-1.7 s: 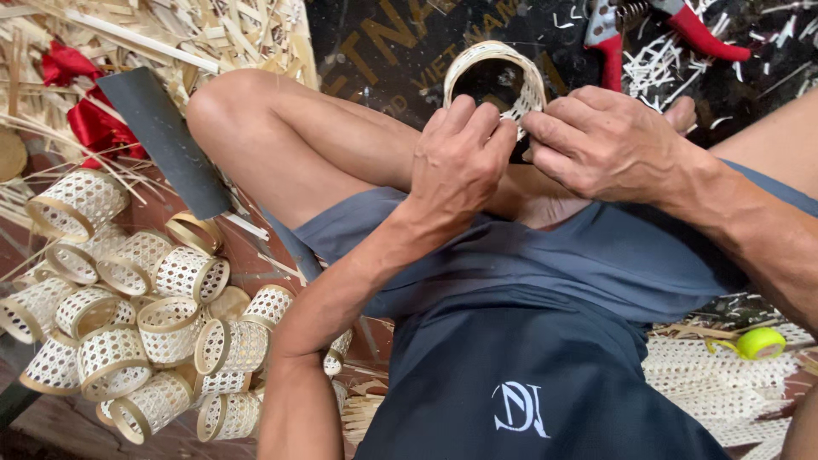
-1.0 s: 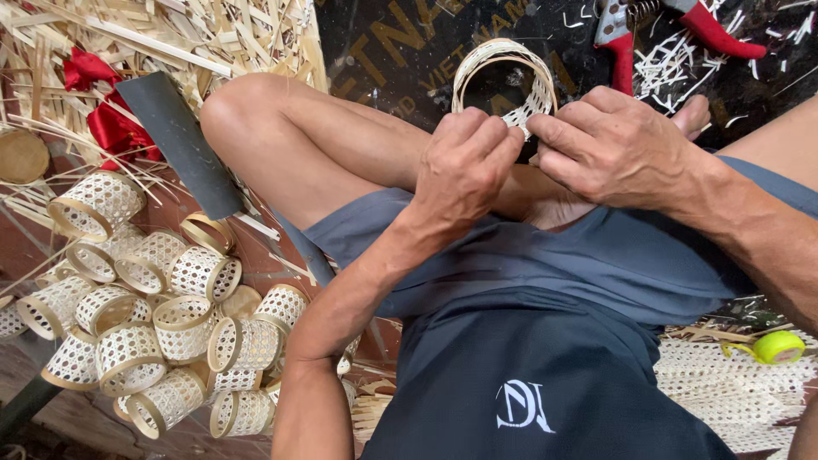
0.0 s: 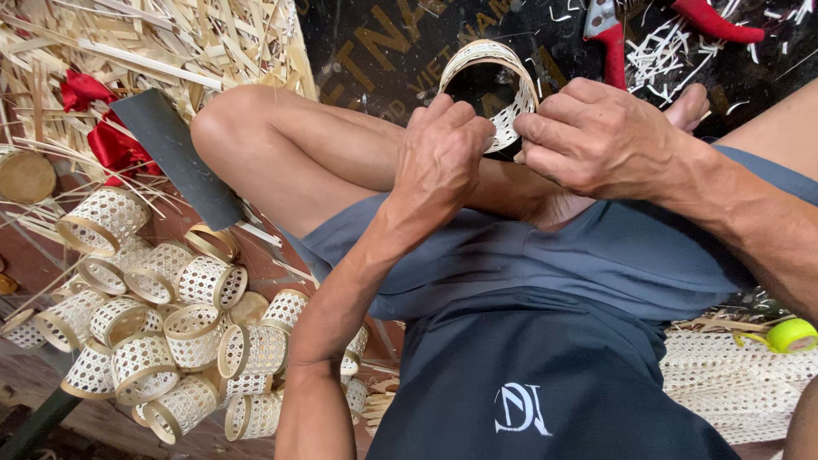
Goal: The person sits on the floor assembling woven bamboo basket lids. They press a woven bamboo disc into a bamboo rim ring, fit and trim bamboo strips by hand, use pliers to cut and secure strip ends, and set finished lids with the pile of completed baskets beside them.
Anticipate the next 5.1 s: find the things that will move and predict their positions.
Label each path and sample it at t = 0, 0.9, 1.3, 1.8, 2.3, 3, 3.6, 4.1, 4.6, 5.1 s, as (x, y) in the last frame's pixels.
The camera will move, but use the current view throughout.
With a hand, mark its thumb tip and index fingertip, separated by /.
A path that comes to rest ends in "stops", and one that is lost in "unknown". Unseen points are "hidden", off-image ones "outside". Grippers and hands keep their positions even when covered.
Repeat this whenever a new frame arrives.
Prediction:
woven bamboo cylinder basket: (488, 93) (490, 96) (486, 104) (488, 89) (480, 88) (485, 83) (501, 98) (492, 97) (517, 169) (512, 233)
left hand: (483, 140)/(487, 141) (488, 160)/(497, 137) (478, 162)/(492, 144) (474, 141)/(470, 143) (470, 150)/(463, 151) (479, 170)/(492, 132) (479, 172)/(495, 137) (475, 179)/(493, 144) (482, 257)/(479, 256) (477, 311)/(471, 310)
right hand: (551, 167)/(537, 143) (534, 174)/(530, 158) (522, 163)/(525, 148) (498, 141)/(501, 122) (527, 127)/(519, 124) (511, 126)/(500, 103) (552, 153)/(557, 134) (540, 162)/(517, 130) (564, 230)/(553, 207) (541, 287)/(548, 272)

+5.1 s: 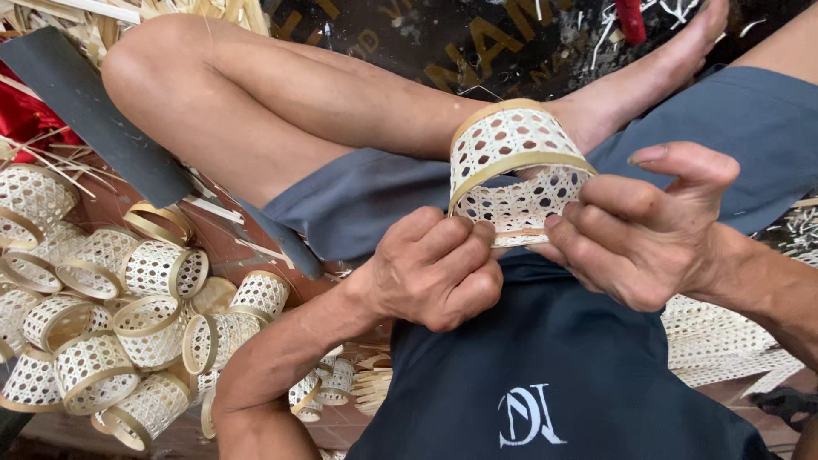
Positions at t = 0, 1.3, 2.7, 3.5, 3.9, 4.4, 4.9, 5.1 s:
woven bamboo cylinder basket: (519, 172) (498, 196) (476, 99) (468, 76) (475, 87) outside outside outside
left hand: (481, 267)/(476, 266) (490, 266)/(480, 269) (500, 166)/(498, 152) (440, 17)/(434, 29) (430, 49)/(433, 29) outside outside outside
right hand: (554, 234)/(564, 214) (543, 266)/(537, 249) (579, 66)/(577, 43) (485, 26)/(506, 17) (477, 33)/(498, 21) unknown

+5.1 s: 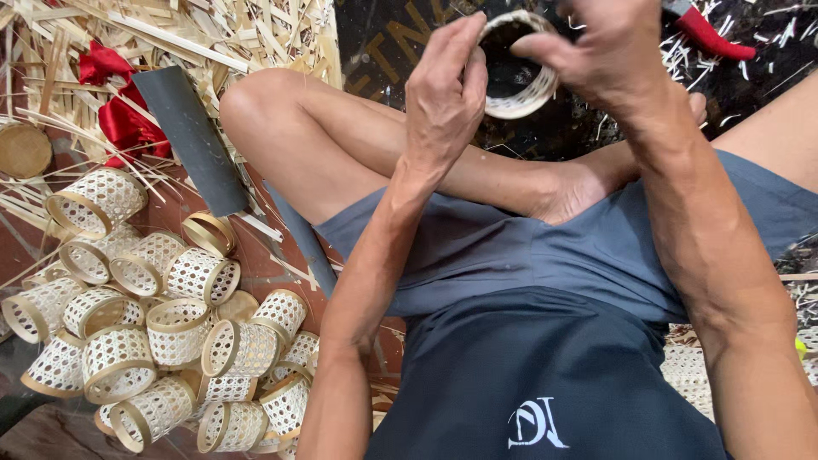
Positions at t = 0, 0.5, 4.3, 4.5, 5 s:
woven bamboo cylinder basket: (515, 64) (524, 76) (540, 64) stops
woven bamboo disc: hidden hidden outside (546, 48) (527, 91)
left hand: (476, 51)/(479, 11) (482, 58)/(483, 24) (377, 35)/(372, 8) (481, 91)/(488, 66) (484, 101)/(483, 91)
right hand: (527, 30)/(550, 16) (559, 7)/(553, 14) outside (512, 111)/outside (577, 76)/(574, 74)

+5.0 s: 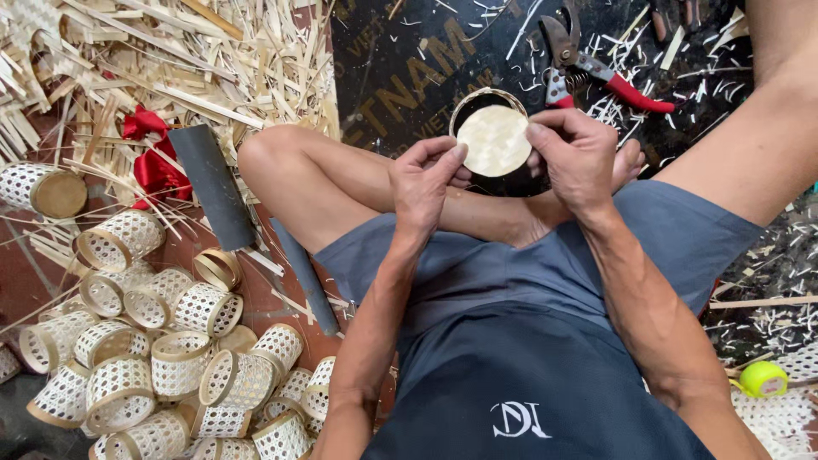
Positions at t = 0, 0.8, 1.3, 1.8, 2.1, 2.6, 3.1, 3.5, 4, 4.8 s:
woven bamboo cylinder basket: (488, 112) (486, 117) (489, 113) (491, 112) (490, 111) (487, 112) (487, 113) (490, 120) (483, 128) (499, 103)
woven bamboo disc: (493, 141) (486, 124) (491, 113) (490, 112) (490, 111) (488, 112) (487, 113) (490, 121) (482, 130) (499, 102)
left hand: (458, 149)/(458, 142) (456, 139)/(452, 126) (457, 132)/(453, 118) (464, 124)/(446, 98) (468, 130)/(454, 90) (477, 119)/(455, 89) (484, 128)/(454, 89) (470, 106)/(466, 82) (467, 105)/(468, 82) (470, 124)/(460, 96)
right hand: (532, 128)/(530, 127) (520, 122)/(523, 121) (515, 122)/(524, 92) (506, 115)/(513, 77) (500, 109)/(506, 74) (494, 104)/(506, 71) (496, 116)/(506, 81) (499, 105)/(499, 74) (482, 99)/(480, 82) (526, 115)/(530, 81)

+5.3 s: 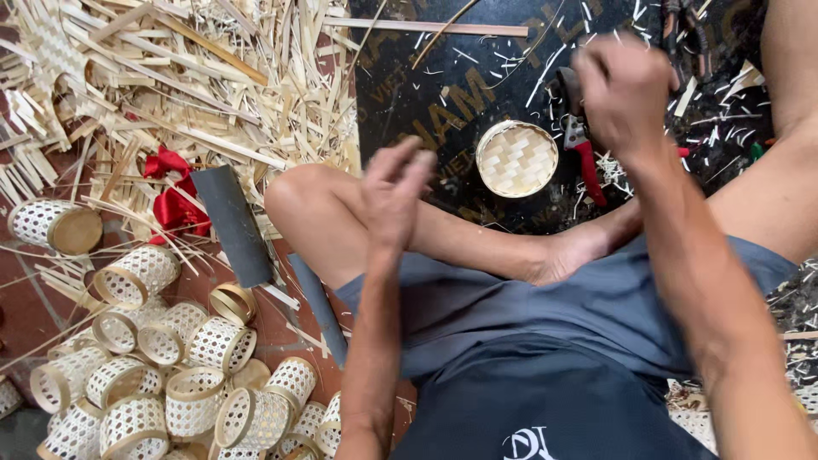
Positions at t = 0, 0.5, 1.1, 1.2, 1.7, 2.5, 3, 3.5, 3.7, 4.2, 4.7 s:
thin curved bamboo strip: (446, 26) (420, 24) (401, 252) (398, 278) (422, 275) (494, 265) (502, 277) (503, 303) (506, 301) (529, 299) (492, 302)
dark metal pliers: (686, 32) (686, 32) (686, 32) (686, 32) (677, 7) (557, 235) (594, 236) (611, 225) (620, 230) (583, 261) (535, 272)
left hand: (426, 158)/(419, 138) (318, 271)/(293, 269) (294, 279)/(278, 271) (304, 271)/(306, 243) (480, 202)/(483, 206) (522, 198)/(530, 185) (518, 207)/(524, 192) (550, 209)/(554, 197) (557, 211)/(560, 198) (538, 236)/(538, 229) (495, 256)/(491, 256)
right hand: (584, 53)/(575, 56) outside/(542, 6) (530, 178)/(532, 169) (500, 248)/(489, 235) (649, 48)/(687, 9) (568, 258)/(568, 226) (580, 261)/(553, 214) (593, 244)/(601, 196) (599, 249)/(609, 192) (560, 265)/(571, 239) (517, 285)/(514, 266)

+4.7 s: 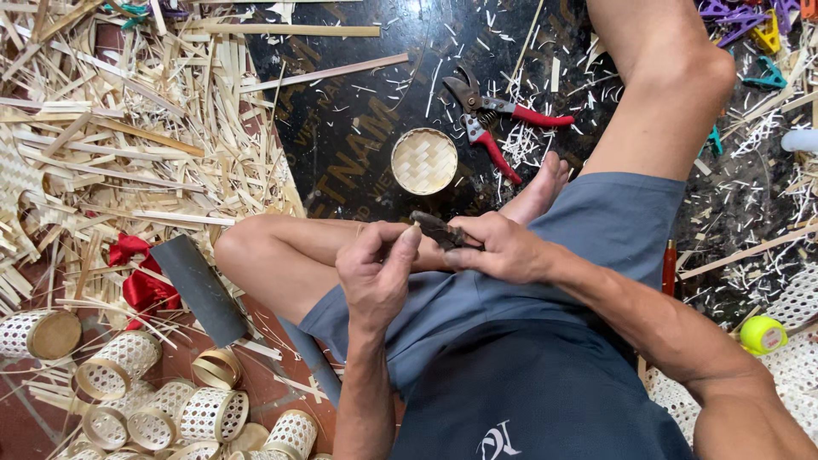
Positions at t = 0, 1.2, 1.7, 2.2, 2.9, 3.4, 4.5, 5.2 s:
thin curved bamboo strip: (381, 249) hidden (320, 202) (370, 238) (384, 239) (392, 240) (259, 232) (447, 179)
dark metal pliers: (442, 231) (481, 188) (420, 224) (469, 200) (468, 209) (465, 212) hidden hidden
left hand: (414, 232)/(413, 233) (233, 213)/(225, 204) (342, 223)/(347, 207) (425, 213)/(424, 187) (428, 222)/(428, 202) (427, 224)/(422, 208) (112, 279)/(118, 250) (317, 195)/(324, 176)
right hand: (450, 257)/(445, 243) (479, 206)/(483, 186) (430, 239)/(407, 206) (474, 216)/(462, 167) (468, 228)/(463, 191) (468, 235)/(465, 209) (508, 72)/(507, 78) (574, 94)/(542, 94)

